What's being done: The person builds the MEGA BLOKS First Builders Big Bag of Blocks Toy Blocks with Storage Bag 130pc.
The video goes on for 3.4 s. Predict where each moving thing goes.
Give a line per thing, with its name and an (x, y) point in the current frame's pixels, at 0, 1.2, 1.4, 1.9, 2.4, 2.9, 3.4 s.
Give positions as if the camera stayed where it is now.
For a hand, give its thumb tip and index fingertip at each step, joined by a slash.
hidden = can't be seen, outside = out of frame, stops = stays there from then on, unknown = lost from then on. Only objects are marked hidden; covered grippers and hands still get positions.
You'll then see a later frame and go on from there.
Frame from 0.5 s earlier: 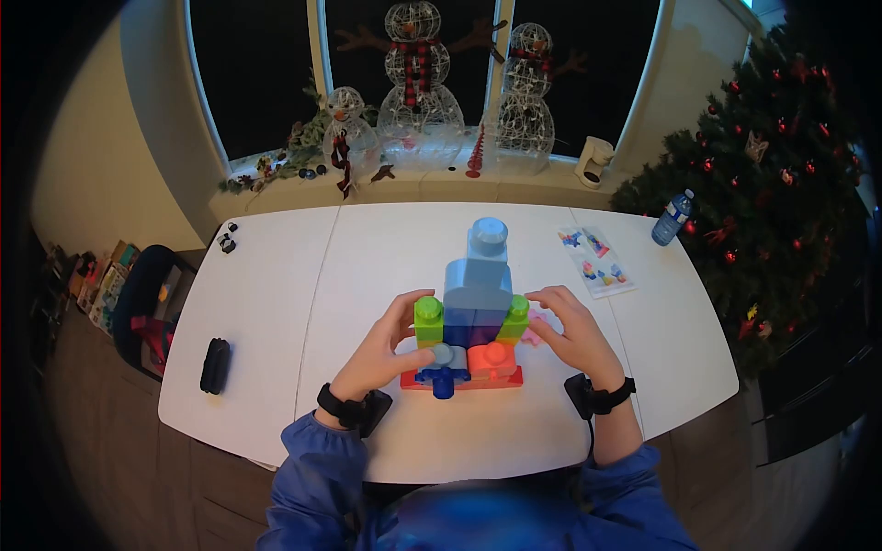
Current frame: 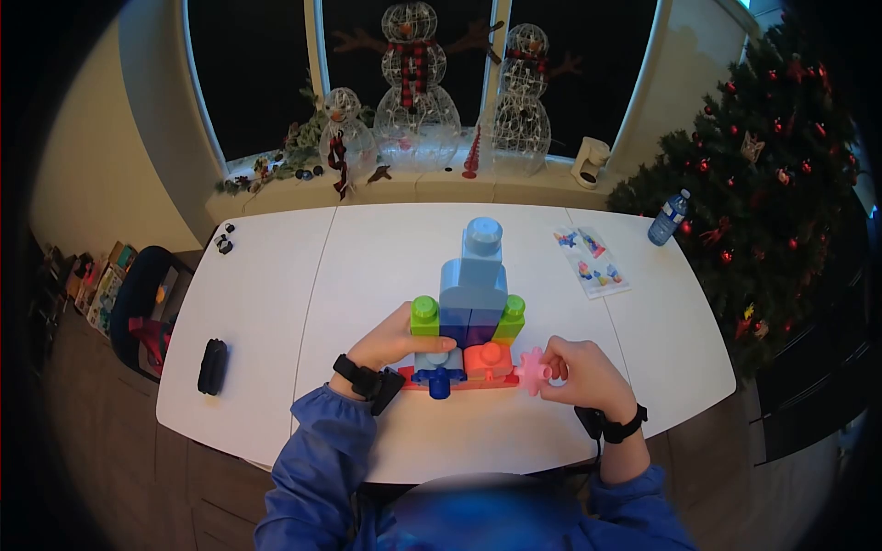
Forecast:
pink toy gear: (533, 372) (493, 380) (493, 380) (485, 323) stops
multicolored toy block tower: (467, 320) (469, 319) (468, 319) (463, 268) stops
left hand: (453, 344)/(461, 317) (440, 358)/(436, 292) (440, 397)/(414, 306) (443, 328)/(419, 258) (440, 324)/(418, 259) (152, 410)/(137, 384) (127, 453)/(113, 430)
right hand: (538, 380)/(547, 364) (501, 397)/(516, 355) (500, 389)/(520, 305) (485, 333)/(499, 259) (484, 329)/(494, 254) (730, 358)/(749, 327) (771, 387)/(779, 367)

